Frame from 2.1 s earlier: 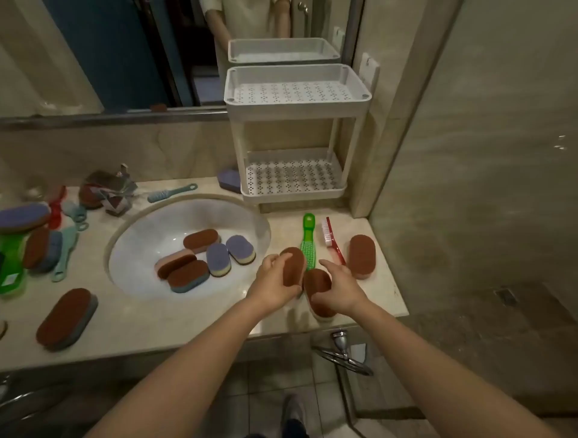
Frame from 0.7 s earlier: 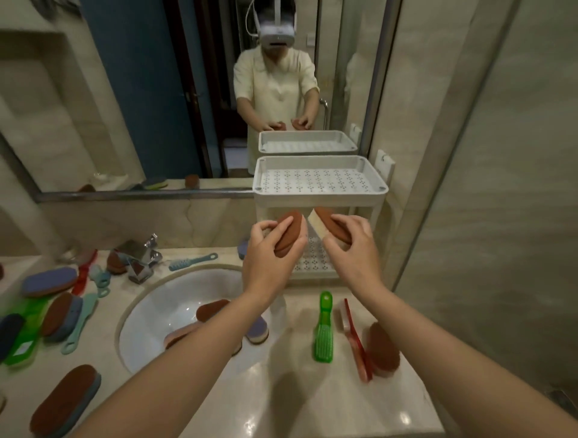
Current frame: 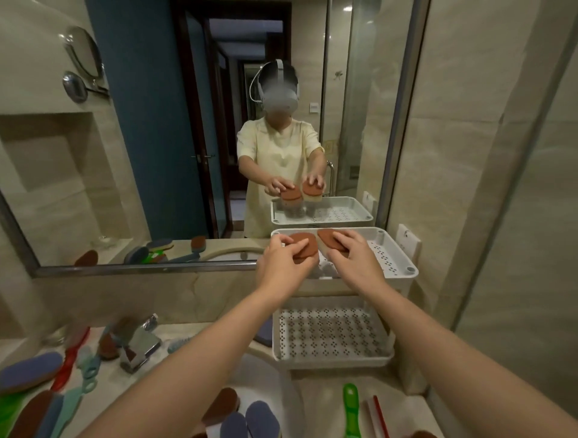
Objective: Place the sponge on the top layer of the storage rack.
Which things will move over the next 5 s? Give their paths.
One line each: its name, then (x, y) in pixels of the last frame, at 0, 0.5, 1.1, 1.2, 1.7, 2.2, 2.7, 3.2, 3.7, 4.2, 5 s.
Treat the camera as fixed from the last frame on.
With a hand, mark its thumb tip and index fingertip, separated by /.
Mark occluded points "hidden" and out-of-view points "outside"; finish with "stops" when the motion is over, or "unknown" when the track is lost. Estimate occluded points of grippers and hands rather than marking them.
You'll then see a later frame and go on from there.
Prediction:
brown-topped pink sponge: (303, 246) (294, 244) stops
brown-topped yellow sponge: (331, 240) (315, 239) (316, 244) stops
brown-topped pink sponge: (422, 434) (422, 434) (422, 434) (422, 434) (422, 434) (422, 434) outside outside (330, 410) (229, 421) (138, 424)
left hand: (316, 253)/(307, 237) (300, 256)/(297, 236) (297, 255)/(294, 238) (300, 253)/(294, 237) (315, 259)/(326, 245) (383, 384)/(396, 368) outside outside/(401, 436) (323, 415)/(314, 401) (221, 425)/(209, 406) (150, 428)/(121, 418)
right hand: (329, 247)/(333, 230) (311, 246)/(313, 233) (310, 251)/(314, 238) (309, 253)/(312, 239) (350, 256)/(343, 241) (414, 389)/(408, 372) outside outside/(428, 425) outside/(340, 386) (240, 430)/(241, 407) (183, 435)/outside

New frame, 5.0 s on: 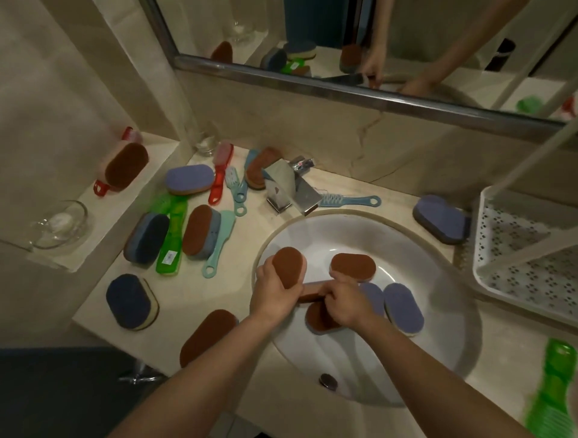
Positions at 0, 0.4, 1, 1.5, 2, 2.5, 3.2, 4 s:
brown-topped pink sponge: (288, 267) (286, 268) (311, 268) (421, 309) outside hidden outside outside
brown-topped pink sponge: (313, 291) (312, 288) (358, 273) (490, 329) outside hidden outside outside
left hand: (302, 280)/(272, 256) (300, 281)/(273, 253) (334, 281)/(289, 250) (441, 327)/(390, 287) outside unknown
right hand: (329, 294)/(320, 294) (316, 299)/(310, 296) (372, 284)/(365, 273) (471, 384)/(518, 351) outside unknown

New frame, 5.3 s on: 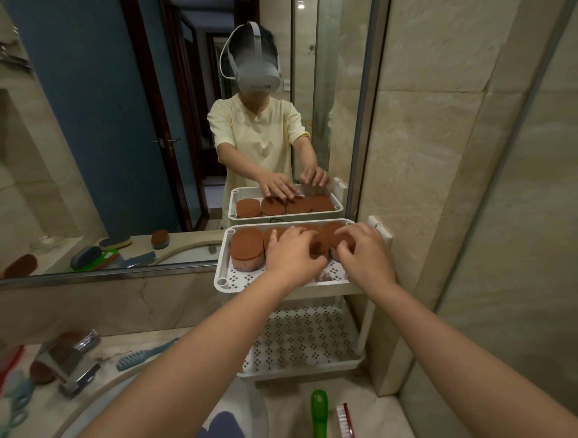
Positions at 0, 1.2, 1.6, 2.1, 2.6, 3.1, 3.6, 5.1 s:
brown-topped blue sponge: hidden hidden outside outside outside (176, 430) (222, 412) (282, 264)
purple, yellow and brown sponge: outside outside outside outside outside (218, 428) (260, 421) (319, 254)
left hand: (325, 253)/(318, 229) outside/(141, 431) outside outside outside/(147, 437) (168, 432)/(158, 420) (217, 423)/(204, 411) (277, 276)/(286, 249)
right hand: (344, 241)/(336, 233) outside/(171, 419) outside outside/(192, 429) (190, 416)/(189, 426) (226, 418)/(216, 404) (252, 429)/(259, 402) (328, 266)/(313, 238)

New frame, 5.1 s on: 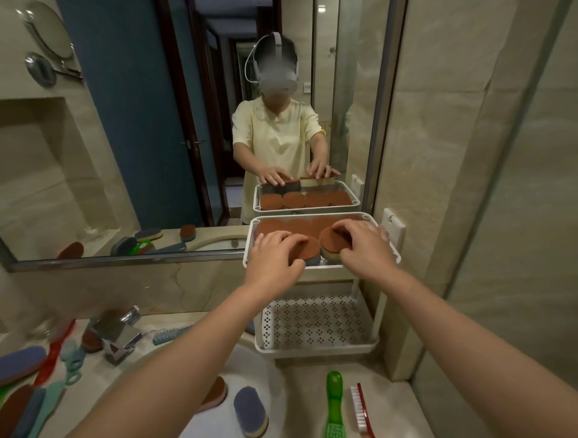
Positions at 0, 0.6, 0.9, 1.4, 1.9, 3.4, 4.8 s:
brown-topped blue sponge: (303, 250) (301, 256) (302, 255) (290, 256) stops
purple, yellow and brown sponge: (337, 242) (335, 252) (336, 252) (346, 253) stops
purple, yellow and brown sponge: (250, 411) (250, 411) (250, 411) (250, 411) (250, 411) (221, 393) (193, 338)
purple, blue and brown sponge: (245, 318) (245, 318) (245, 318) (245, 318) (245, 318) (245, 318) (207, 322)
left hand: (299, 258)/(307, 236) (298, 257)/(303, 247) (299, 253)/(304, 243) (300, 326)/(293, 287) (234, 406)/(233, 368) (220, 362)/(222, 372) (189, 324)/(189, 326)
right hand: (345, 252)/(331, 226) (340, 251)/(333, 249) (343, 254)/(333, 246) (321, 333)/(319, 287) (264, 406)/(261, 363) (237, 377)/(232, 366) (217, 308)/(208, 317)

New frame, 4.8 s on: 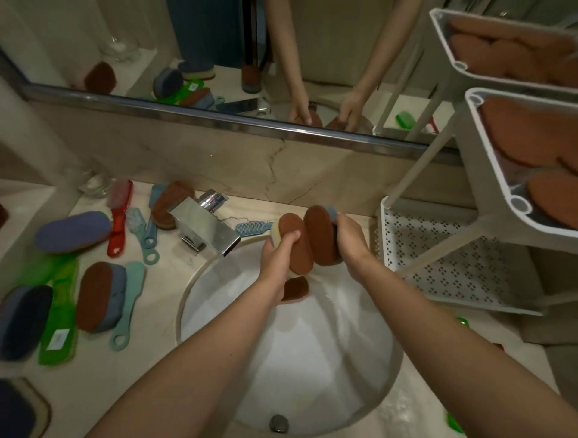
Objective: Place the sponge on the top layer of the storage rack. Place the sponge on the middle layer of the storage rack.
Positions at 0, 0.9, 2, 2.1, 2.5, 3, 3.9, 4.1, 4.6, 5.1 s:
purple, yellow and brown sponge: (293, 243) (341, 324) outside outside outside outside outside outside stops
purple, blue and brown sponge: (322, 235) (417, 336) outside outside outside outside outside outside stops
left hand: (298, 232)/(294, 232) (354, 327)/(354, 321) outside outside outside outside outside outside outside (313, 335)/(319, 299)
right hand: (336, 220)/(323, 229) (432, 317)/(415, 304) outside outside outside outside outside outside outside (373, 324)/(359, 294)

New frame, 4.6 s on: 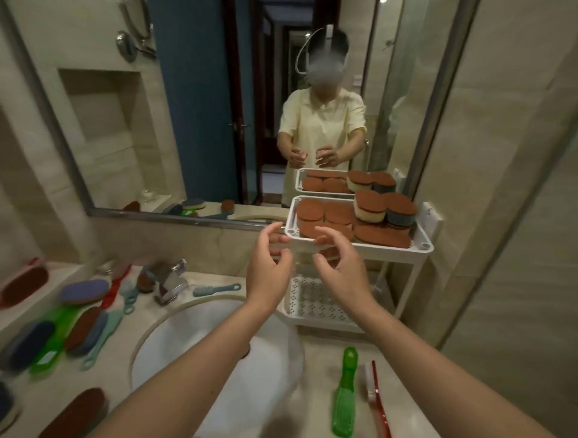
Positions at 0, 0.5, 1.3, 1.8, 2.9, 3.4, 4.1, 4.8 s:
brown-topped pink sponge: (246, 349) (246, 349) (237, 358) (235, 372) (182, 367) (93, 407) (60, 420) (169, 292)
brown-topped blue sponge: (77, 415) (77, 415) (77, 415) (77, 415) (77, 415) (72, 422) (66, 434) (157, 295)
left hand: (288, 249)/(284, 223) (199, 304)/(203, 282) (209, 345)/(208, 339) (208, 353)/(211, 350) (163, 360)/(153, 348) (71, 381)/(53, 400) (25, 391)/(13, 407) (128, 270)/(136, 278)
right hand: (316, 253)/(313, 228) (237, 303)/(230, 286) (228, 343)/(234, 322) (231, 354)/(232, 331) (182, 347)/(174, 348) (93, 396)/(66, 404) outside/(63, 412) (150, 288)/(143, 293)

